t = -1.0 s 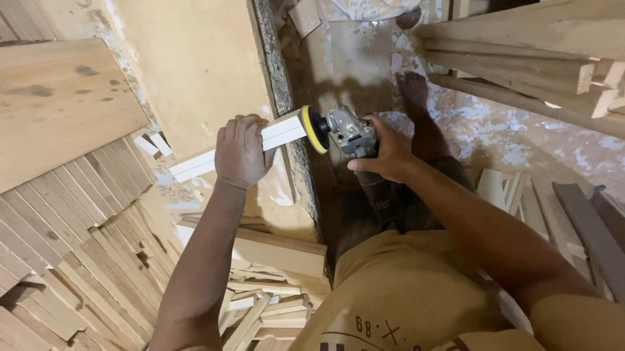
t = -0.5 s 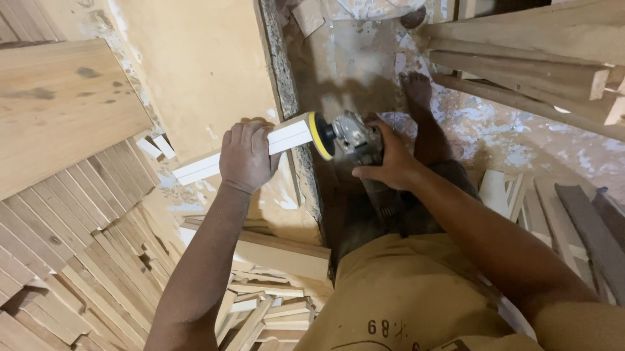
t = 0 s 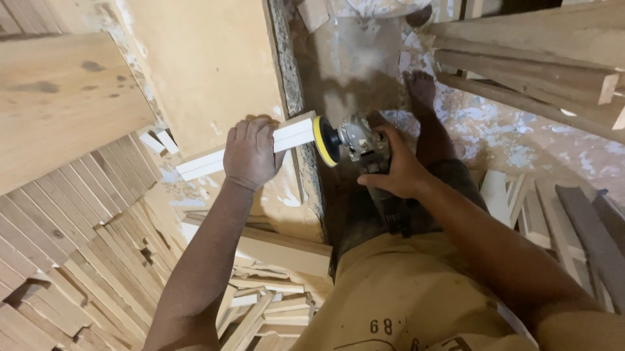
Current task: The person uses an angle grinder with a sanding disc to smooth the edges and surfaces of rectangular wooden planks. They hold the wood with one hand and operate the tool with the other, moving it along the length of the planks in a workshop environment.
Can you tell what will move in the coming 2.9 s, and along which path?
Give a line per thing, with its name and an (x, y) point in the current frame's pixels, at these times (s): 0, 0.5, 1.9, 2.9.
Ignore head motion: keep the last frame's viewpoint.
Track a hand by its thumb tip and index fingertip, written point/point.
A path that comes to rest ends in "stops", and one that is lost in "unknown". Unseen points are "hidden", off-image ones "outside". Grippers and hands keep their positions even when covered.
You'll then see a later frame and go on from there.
angle grinder with yellow sanding disc: (374, 167) (380, 161) (488, 138) (208, 70)
pair of short white-faced wooden planks: (248, 147) (249, 148) (261, 173) (332, 264)
left hand: (289, 142)/(276, 126) (289, 144)/(275, 126) (277, 178)/(251, 164) (325, 275)/(324, 250)
right hand: (357, 179)/(374, 128) (373, 164)/(388, 125) (528, 115)/(471, 97) (220, 84)/(235, 97)

